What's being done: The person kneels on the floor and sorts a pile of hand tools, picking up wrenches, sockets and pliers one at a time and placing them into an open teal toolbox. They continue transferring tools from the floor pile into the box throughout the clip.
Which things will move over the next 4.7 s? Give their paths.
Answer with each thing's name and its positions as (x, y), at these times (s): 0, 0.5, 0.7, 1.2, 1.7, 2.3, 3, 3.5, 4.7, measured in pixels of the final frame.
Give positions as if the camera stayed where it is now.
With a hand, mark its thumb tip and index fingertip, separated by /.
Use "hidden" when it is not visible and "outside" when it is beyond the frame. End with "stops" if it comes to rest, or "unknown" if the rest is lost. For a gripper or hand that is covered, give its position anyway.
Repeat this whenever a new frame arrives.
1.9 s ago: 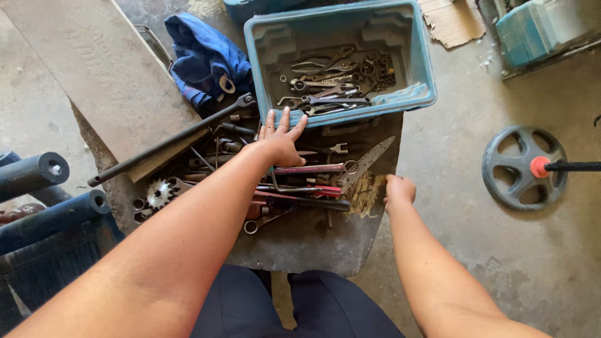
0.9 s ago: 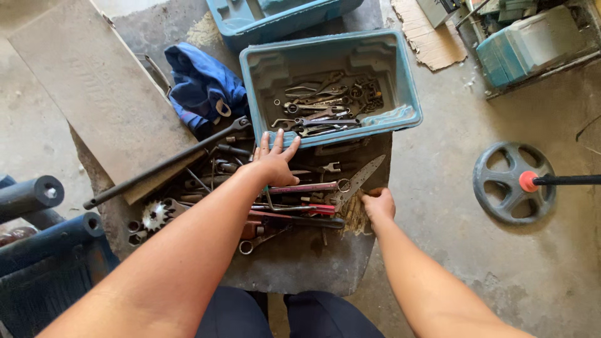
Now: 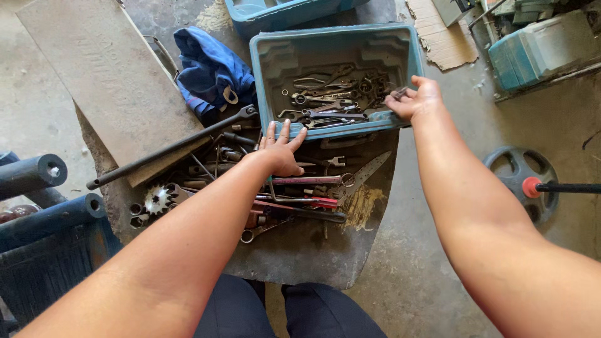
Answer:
small dark metal tool: hidden hidden hidden hidden hidden (357, 179) (346, 200) (361, 189) hidden
right hand: (414, 79)/(397, 90) (400, 141)/(398, 145) (358, 196)/(361, 191) (358, 192)/(362, 189) (408, 107)/(414, 104) (348, 187)/(351, 175) (341, 190)/(340, 191) (369, 185)/(364, 181) (322, 185)/(331, 182)

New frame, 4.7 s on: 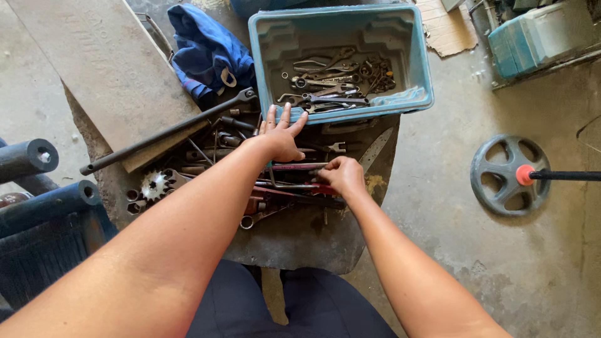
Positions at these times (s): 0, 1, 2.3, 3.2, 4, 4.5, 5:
small metal socket: (319, 177) (403, 105) hidden hidden hidden hidden hidden
screwdriver with black and yellow handle: hidden hidden (232, 169) (216, 207) (187, 204) stops
right hand: (319, 173)/(327, 171) (400, 81)/(399, 87) (331, 174)/(335, 170) (341, 183)/(338, 171) (297, 175)/(297, 170) (249, 174)/(241, 157) (292, 181)/(296, 169)

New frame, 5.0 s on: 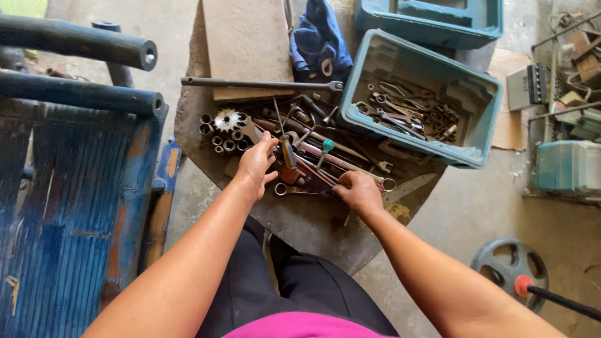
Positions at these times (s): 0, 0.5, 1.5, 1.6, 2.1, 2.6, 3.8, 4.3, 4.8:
left hand: (267, 133)/(276, 140) (283, 132)/(292, 142) (258, 118)/(275, 130) (250, 119)/(269, 130) (221, 120)/(248, 127) (206, 118)/(239, 123) (216, 74)/(261, 92) (265, 86)/(305, 103) (259, 94)/(297, 105)
right hand: (335, 188)/(341, 179) (330, 196)/(334, 182) (358, 157)/(358, 151) (333, 179)/(329, 174) (319, 196)/(320, 190) (306, 182)/(308, 178) (281, 198)/(298, 184) (331, 190)/(327, 194) (375, 98)/(381, 109)

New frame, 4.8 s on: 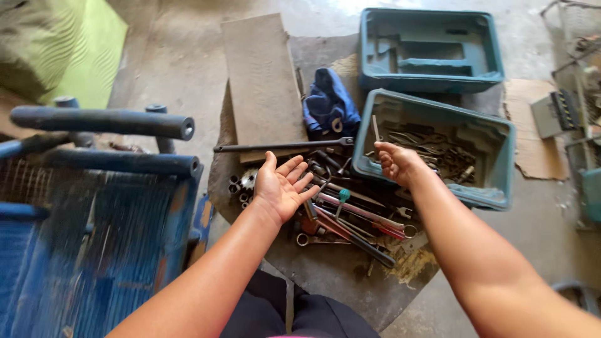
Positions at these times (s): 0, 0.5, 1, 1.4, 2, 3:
left hand: (269, 152)/(303, 157) (238, 155)/(274, 153) (225, 153)/(261, 149) (221, 161)/(256, 156) (230, 160)/(265, 153) (246, 126)/(280, 129)
right hand: (378, 143)/(384, 152) (360, 143)/(359, 139) (303, 224)/(300, 218) (299, 221)/(300, 223) (323, 192)/(323, 189) (311, 168)/(330, 165)

